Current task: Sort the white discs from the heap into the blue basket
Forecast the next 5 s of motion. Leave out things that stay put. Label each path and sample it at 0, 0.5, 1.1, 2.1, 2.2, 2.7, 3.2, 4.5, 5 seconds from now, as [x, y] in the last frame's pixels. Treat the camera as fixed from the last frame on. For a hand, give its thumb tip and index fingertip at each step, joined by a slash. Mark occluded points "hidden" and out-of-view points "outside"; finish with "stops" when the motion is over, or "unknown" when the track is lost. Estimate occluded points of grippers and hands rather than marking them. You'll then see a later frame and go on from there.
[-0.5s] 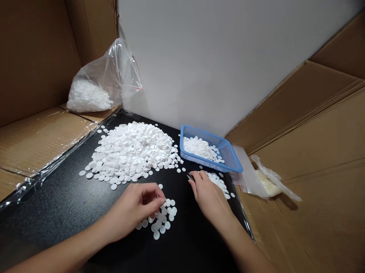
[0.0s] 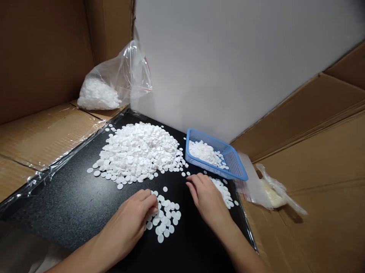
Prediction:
small metal snips: [198, 187] [202, 194] stops
left hand: [152, 206]/[152, 220] [153, 207]/[154, 216] [120, 203]/[128, 201] [138, 188]/[139, 192] [138, 190]/[142, 191] [141, 190]/[139, 198] [136, 181]/[139, 185] [139, 192]/[144, 194] [143, 196]/[138, 198]
right hand: [189, 182]/[186, 184] [157, 178]/[154, 176] [153, 178]/[150, 180] [161, 184]/[161, 186] [163, 185]/[164, 187] [172, 177]/[166, 179] [163, 182]/[158, 185] [160, 184]/[162, 186] [154, 194]/[155, 196]

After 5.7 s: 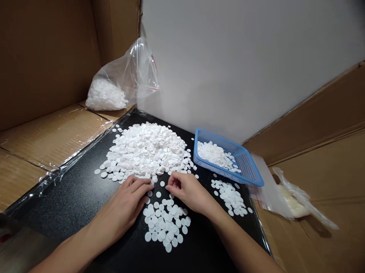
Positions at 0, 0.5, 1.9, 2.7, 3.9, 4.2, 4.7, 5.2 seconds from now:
small metal snips: [213, 199] [213, 199] hidden hidden [211, 187] [208, 187] [199, 185] [198, 188]
left hand: [148, 195]/[156, 191] [147, 196]/[154, 192] [146, 194]/[155, 192] [148, 182]/[151, 186] [191, 186]/[185, 188] [203, 185]/[195, 183] [199, 180]/[192, 171] [197, 186]/[194, 177]
right hand: [167, 187]/[170, 190] [160, 186]/[161, 186] [174, 183]/[171, 186] [178, 181]/[171, 182] [213, 195]/[210, 190] [221, 182]/[213, 164] [202, 194]/[195, 172] [202, 195]/[194, 175]

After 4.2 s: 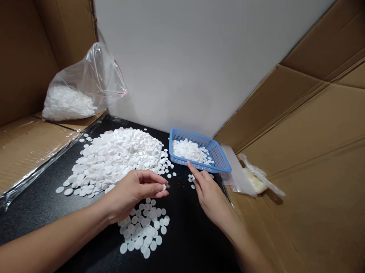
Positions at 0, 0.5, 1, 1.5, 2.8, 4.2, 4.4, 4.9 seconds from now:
small metal snips: [181, 186] [167, 186] [166, 190] [166, 190] [187, 194] hidden [188, 202] [188, 202]
left hand: [171, 186]/[167, 185] [168, 182]/[164, 174] [168, 187]/[166, 179] [168, 191]/[169, 180] [134, 212]/[137, 221] [131, 207]/[136, 211] [125, 204]/[133, 208] [141, 224]/[149, 204]
right hand: [195, 179]/[188, 163] [174, 195]/[166, 174] [174, 196]/[165, 178] [175, 196]/[165, 180] [191, 196]/[190, 197] [151, 190]/[147, 196] [147, 194]/[147, 195] [174, 210]/[151, 189]

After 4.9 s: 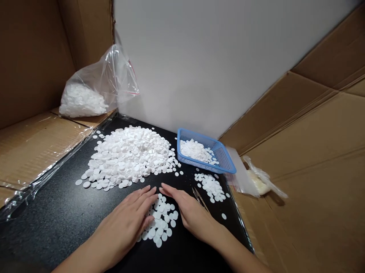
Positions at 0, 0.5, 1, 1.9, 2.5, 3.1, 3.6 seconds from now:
left hand: [153, 216]/[160, 198] [162, 239]/[165, 203] [164, 253]/[167, 208] [136, 199]/[144, 197] [136, 201]/[144, 194] [142, 202]/[149, 197] [147, 185]/[146, 192]
right hand: [183, 206]/[161, 184] [195, 204]/[179, 176] [195, 188]/[182, 177] [158, 182]/[155, 183] [150, 190]/[148, 185] [163, 191]/[162, 194] [161, 176]/[161, 183]

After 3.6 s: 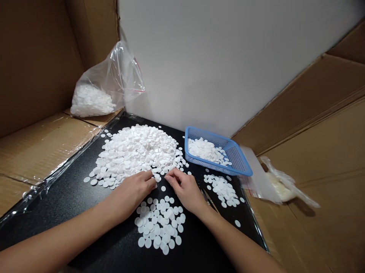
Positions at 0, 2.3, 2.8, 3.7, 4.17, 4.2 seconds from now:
left hand: [152, 184]/[151, 191] [79, 182]/[86, 171] [150, 211]/[159, 204] [154, 219]/[157, 205] [151, 209]/[155, 199] [151, 209]/[155, 198]
right hand: [166, 175]/[166, 182] [163, 186]/[157, 191] [161, 188]/[160, 191] [160, 181]/[158, 179] [160, 190]/[158, 193] [160, 190]/[158, 192]

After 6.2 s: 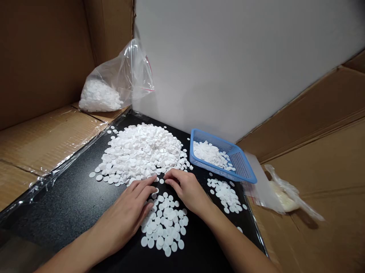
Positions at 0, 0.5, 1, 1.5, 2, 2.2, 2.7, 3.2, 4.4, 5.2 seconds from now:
left hand: [153, 202]/[159, 196] [151, 203]/[161, 188] [149, 199]/[159, 191] [141, 190]/[145, 192] [147, 192]/[146, 199] [142, 187]/[147, 191] [137, 191]/[145, 196] [144, 185]/[146, 193] [146, 198]/[153, 197] [149, 205]/[158, 205]
right hand: [166, 180]/[162, 183] [162, 182]/[159, 181] [162, 183]/[160, 187] [162, 179]/[158, 181] [152, 185]/[153, 190] [157, 183]/[157, 188] [166, 177]/[163, 181] [154, 185]/[155, 186] [154, 199]/[155, 199] [160, 183]/[157, 184]

